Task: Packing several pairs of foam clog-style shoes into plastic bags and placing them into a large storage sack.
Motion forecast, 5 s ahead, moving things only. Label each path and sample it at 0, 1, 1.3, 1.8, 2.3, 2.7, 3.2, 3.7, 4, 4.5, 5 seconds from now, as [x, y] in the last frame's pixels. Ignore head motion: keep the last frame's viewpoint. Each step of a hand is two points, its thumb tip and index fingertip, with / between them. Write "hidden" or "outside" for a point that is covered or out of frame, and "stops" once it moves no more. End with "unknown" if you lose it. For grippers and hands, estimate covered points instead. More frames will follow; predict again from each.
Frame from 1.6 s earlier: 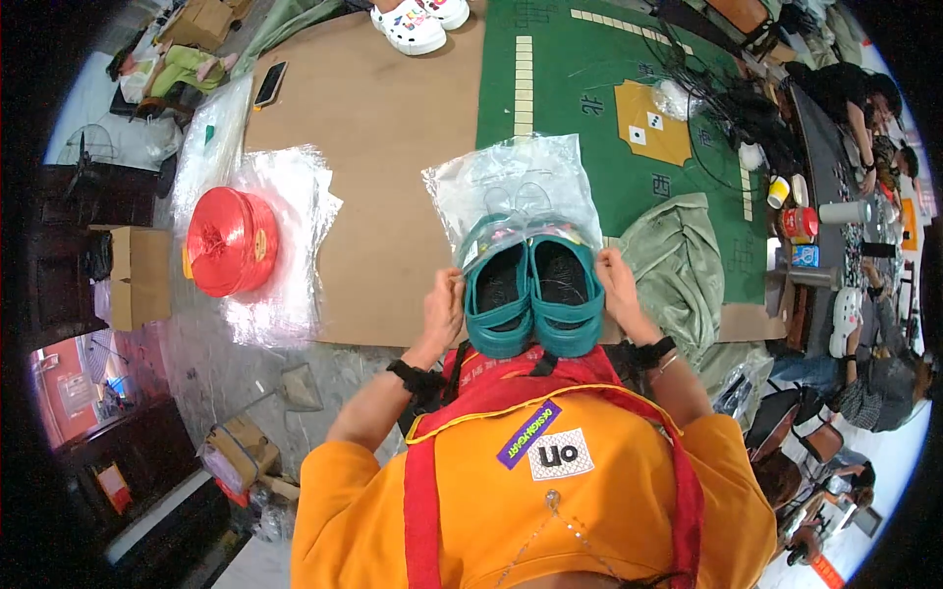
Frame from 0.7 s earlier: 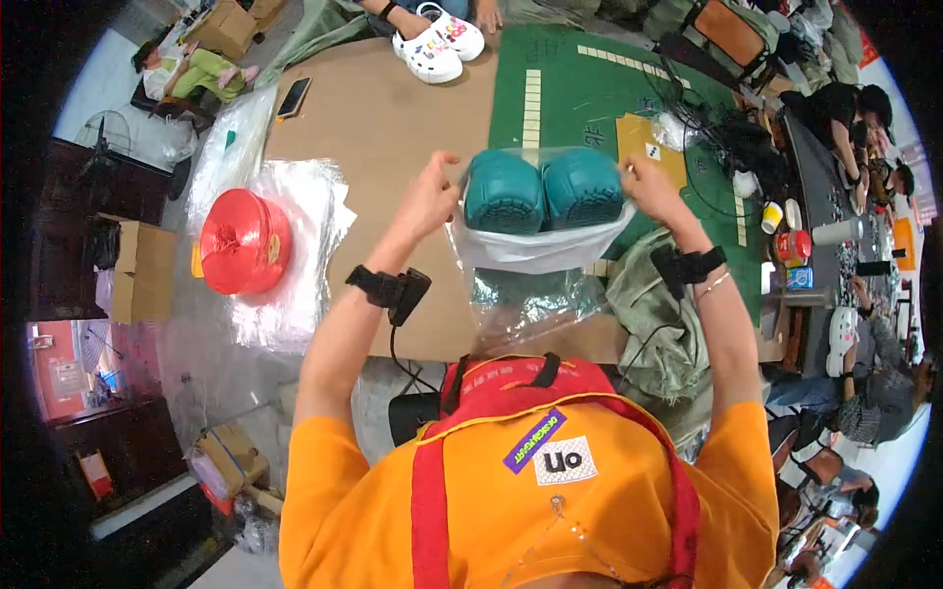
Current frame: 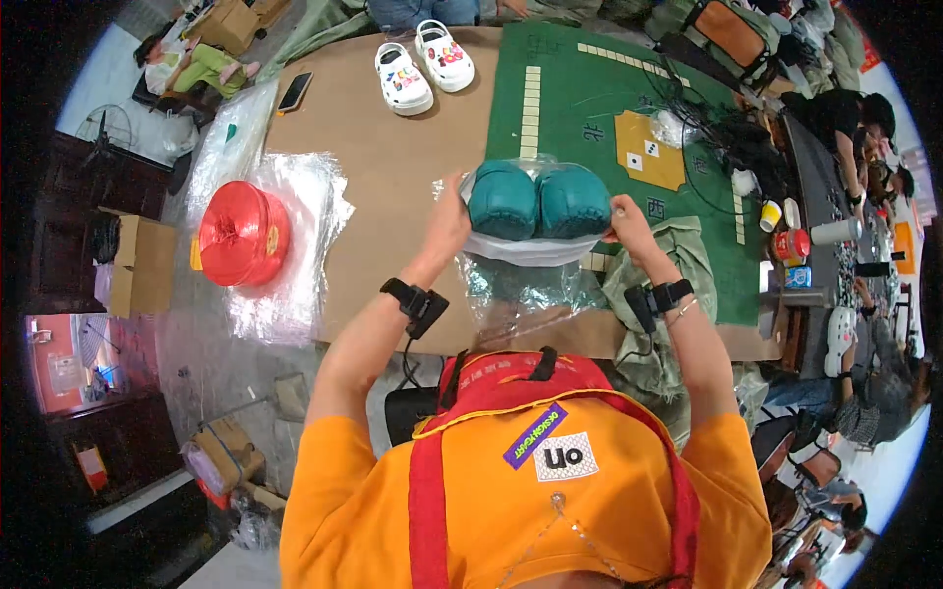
pair of teal clogs: [538, 202] [525, 133] [502, 162] [480, 244] [489, 237] [482, 248] stops
frosted plastic bag: [536, 240] [522, 156] [508, 176] [482, 256] [490, 255] [483, 264] [481, 265] [480, 263] [480, 263] [480, 263] [484, 271]
left hand: [459, 207]/[457, 168] [438, 112]/[442, 109] [399, 193]/[395, 193] [397, 302]/[401, 300] [486, 294]/[498, 275] [493, 342]/[501, 337] [553, 352]/[557, 351] [546, 330]/[555, 339] [560, 330]/[562, 342] [557, 331]/[564, 345] [455, 330]/[465, 334]
right hand: [610, 218]/[608, 204] [722, 105]/[717, 98] [635, 193]/[631, 191] [544, 309]/[539, 291] [553, 308]/[557, 286] [556, 324]/[555, 318] [550, 325]/[545, 311] [549, 330]/[543, 313] [560, 328]/[559, 335] [553, 327]/[559, 339] [569, 323]/[575, 330]

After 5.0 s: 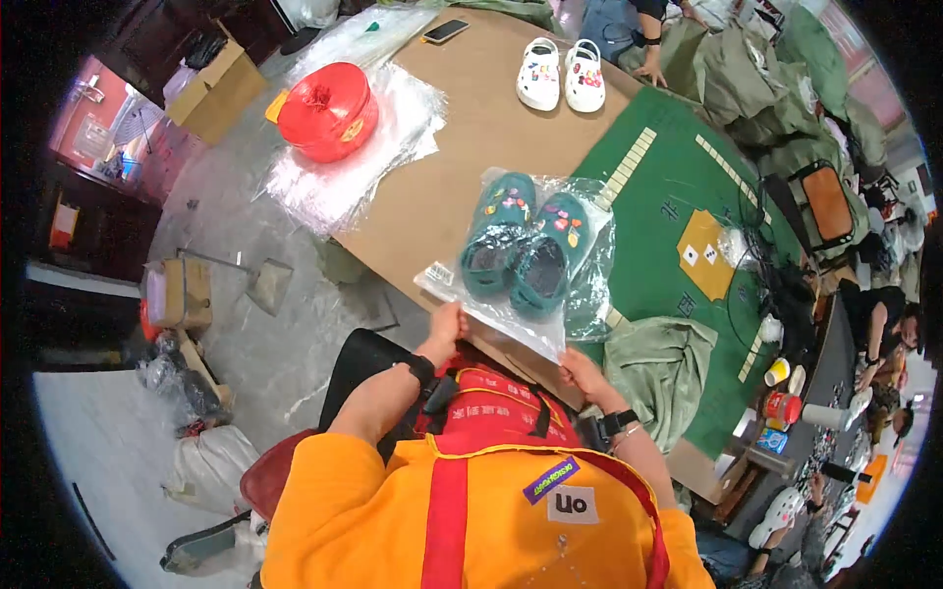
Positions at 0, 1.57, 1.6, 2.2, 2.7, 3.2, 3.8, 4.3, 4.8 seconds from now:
pair of teal clogs: [525, 244] [523, 177] [527, 176] [646, 118] [648, 119] [648, 119] hidden hidden hidden
frosted plastic bag: [516, 265] [515, 133] [521, 131] [643, 90] [656, 32] [656, 32] [656, 32] hidden hidden
pair of white clogs with letter charms: [561, 77] [561, 77] [561, 77] [561, 77] [562, 76] [568, 82] [503, 136] [451, 212] [447, 216]
clear plastic bag: [592, 280] [592, 280] [592, 280] [592, 280] [542, 261] [545, 265] [558, 262] [554, 259] [549, 257]
left hand: [458, 303]/[463, 311] [457, 180]/[483, 193] [462, 176]/[487, 189] [625, 139]/[593, 120] [560, 76]/[566, 57] [568, 85]/[575, 68] [490, 116]/[495, 120] [410, 206]/[419, 203] [433, 198]/[418, 201]
right hand: [560, 354]/[562, 364] [452, 256]/[456, 245] [456, 253]/[459, 240] [617, 203]/[644, 212] [543, 279]/[590, 259] [541, 279]/[591, 262] [550, 268]/[598, 250] [590, 348]/[601, 322] [585, 325]/[586, 320]

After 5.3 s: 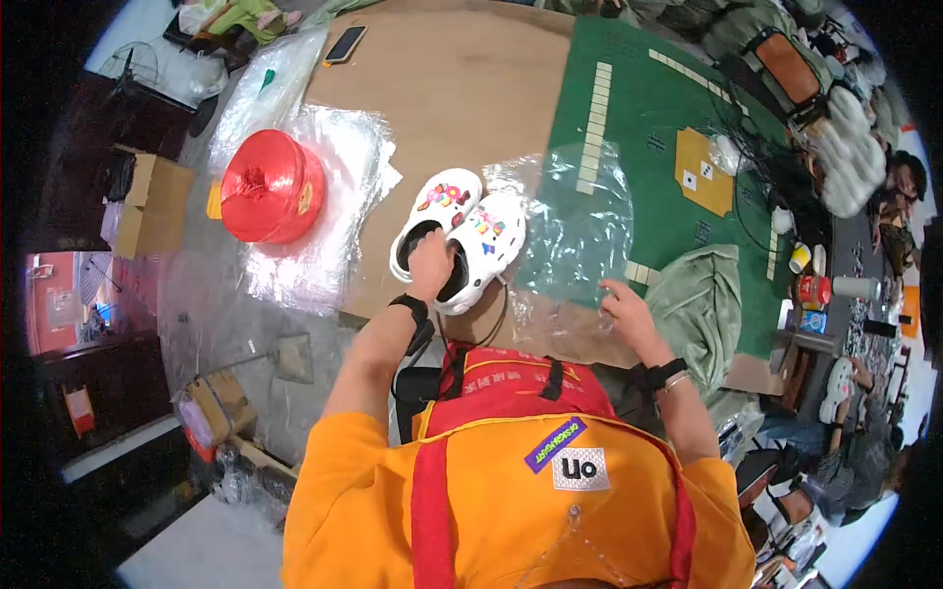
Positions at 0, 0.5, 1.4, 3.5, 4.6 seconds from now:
pair of white clogs with letter charms: [460, 239] [430, 217] [500, 286] [538, 279] [564, 254]
clear plastic bag: [563, 243] [574, 243] [569, 197] [542, 192] [565, 240]
left hand: [455, 249]/[441, 238] [392, 229]/[396, 209] [470, 281]/[477, 266] [474, 248]/[470, 253] [466, 231]/[470, 240]
right hand: [613, 305]/[606, 298] [629, 249]/[619, 224] [594, 281]/[570, 235] [603, 290]/[598, 282] [653, 266]/[653, 268]

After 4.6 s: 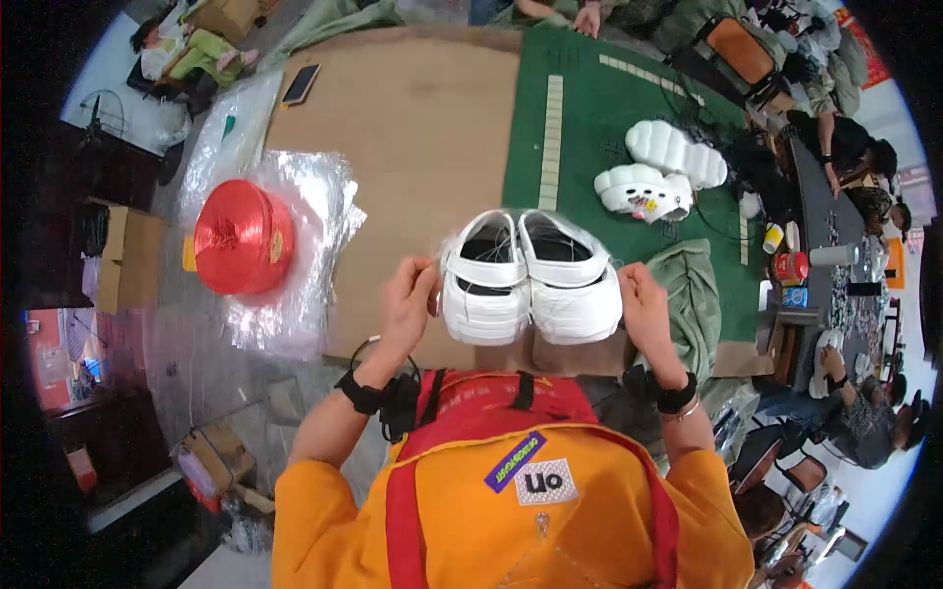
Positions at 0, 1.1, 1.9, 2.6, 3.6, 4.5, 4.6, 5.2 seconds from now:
pair of white clogs with letter charms: [529, 280] [530, 260] [519, 296] [543, 281] [491, 205] [480, 210] [472, 212] [405, 84]
clear plastic bag: [529, 265] [530, 264] [519, 298] [540, 289] [490, 231] [478, 233] [472, 236] [413, 103]
left hand: [432, 267]/[438, 275] [434, 265]/[439, 272] [453, 296]/[450, 297] [433, 273]/[433, 268] [417, 265]/[410, 257] [440, 249]/[449, 253] [434, 255]/[448, 259] [386, 117]/[405, 125]
right hand: [621, 276]/[621, 277] [624, 268]/[622, 270] [589, 293]/[589, 290] [642, 263]/[641, 262] [545, 287]/[550, 288] [497, 286]/[500, 292] [490, 291]/[490, 296] [453, 193]/[455, 175]

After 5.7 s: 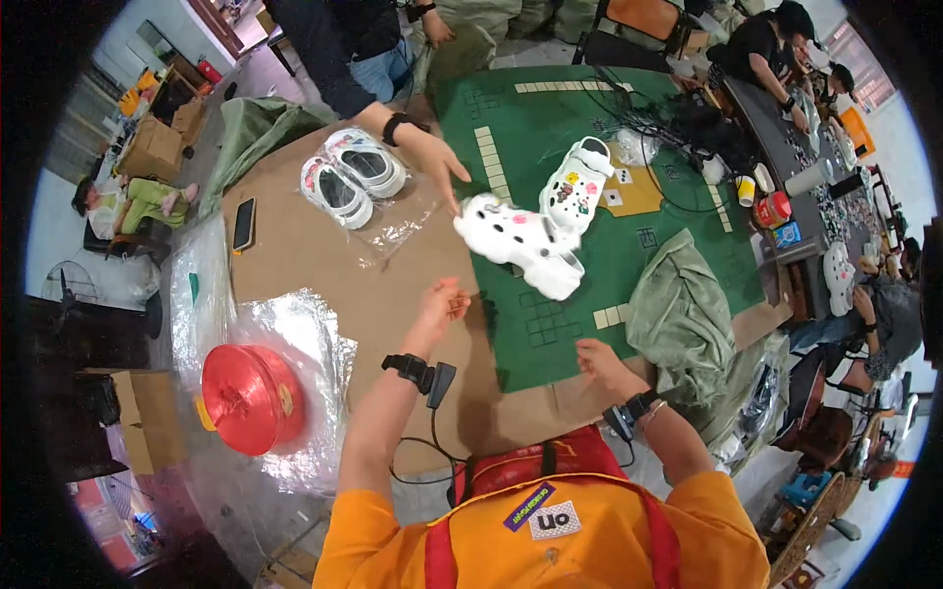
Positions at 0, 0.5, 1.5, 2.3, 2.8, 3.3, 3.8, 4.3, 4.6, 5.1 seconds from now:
white clog with cartoon charms: [519, 244] [517, 256] [517, 285] [512, 308] [497, 309] [487, 321] [490, 319] stops
white clog with cartoon charms: [576, 188] [576, 188] [569, 239] [562, 271] [540, 283] [536, 322] [541, 320] stops
left hand: [454, 286]/[455, 278] [527, 272]/[520, 261] [566, 321]/[551, 307] [541, 324]/[534, 319] [541, 315]/[512, 311] [510, 348]/[503, 333] [526, 344]/[508, 339] stops
right hand: [578, 349]/[576, 344] [600, 302]/[594, 297] [584, 228]/[591, 220] [594, 301]/[591, 298] [567, 326]/[575, 282] [596, 334]/[583, 304] [839, 153]/[836, 153] [845, 166]/[831, 159] [818, 164]/[802, 159] [751, 209]/[741, 208]

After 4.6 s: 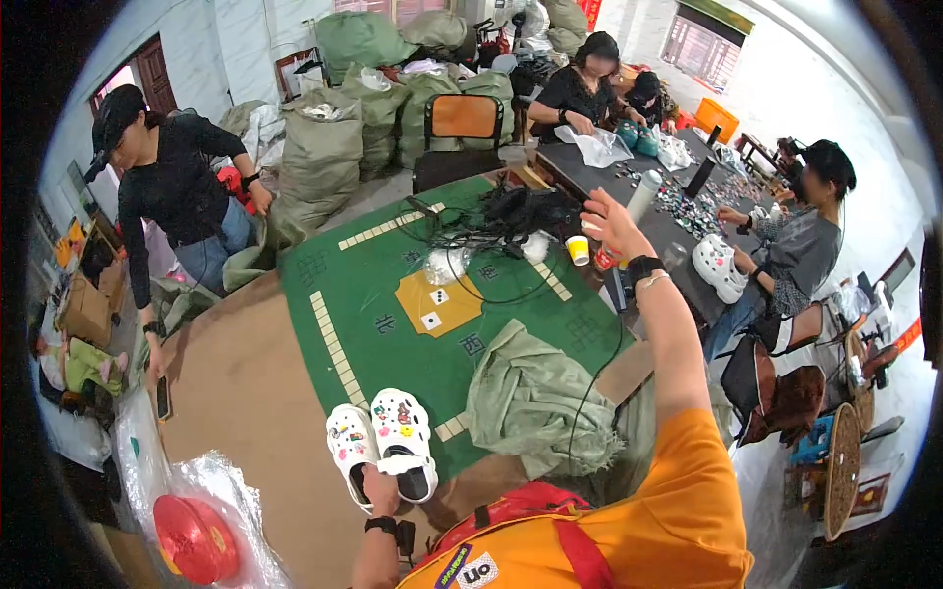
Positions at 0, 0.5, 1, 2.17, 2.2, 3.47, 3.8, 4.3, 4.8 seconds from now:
white clog with cartoon charms: [354, 454] [354, 453] [354, 454] [362, 457] [362, 456] [322, 496] [361, 460] [381, 458] [363, 481]
white clog with cartoon charms: [404, 443] [405, 444] [404, 444] [408, 441] [408, 441] [367, 491] [415, 508] [430, 495] [414, 485]
frosted plastic bag: [595, 146] [595, 146] [595, 146] [595, 146] [595, 146] [364, 380] [357, 386] [373, 391] [389, 397]
left hand: [389, 467]/[375, 465] [390, 468]/[378, 467] [389, 469]/[376, 467] [394, 479]/[382, 472] [395, 478]/[383, 472] [355, 520]/[346, 509] [364, 511]/[365, 491] [392, 500]/[388, 480] [383, 508]/[375, 498]
right hand: [601, 188]/[591, 194] [555, 272]/[551, 274] [558, 279]/[556, 281] [439, 381]/[422, 373] [440, 382]/[420, 375] [426, 375]/[395, 353] [412, 416]/[384, 396] [455, 427]/[430, 402] [447, 450]/[414, 442]

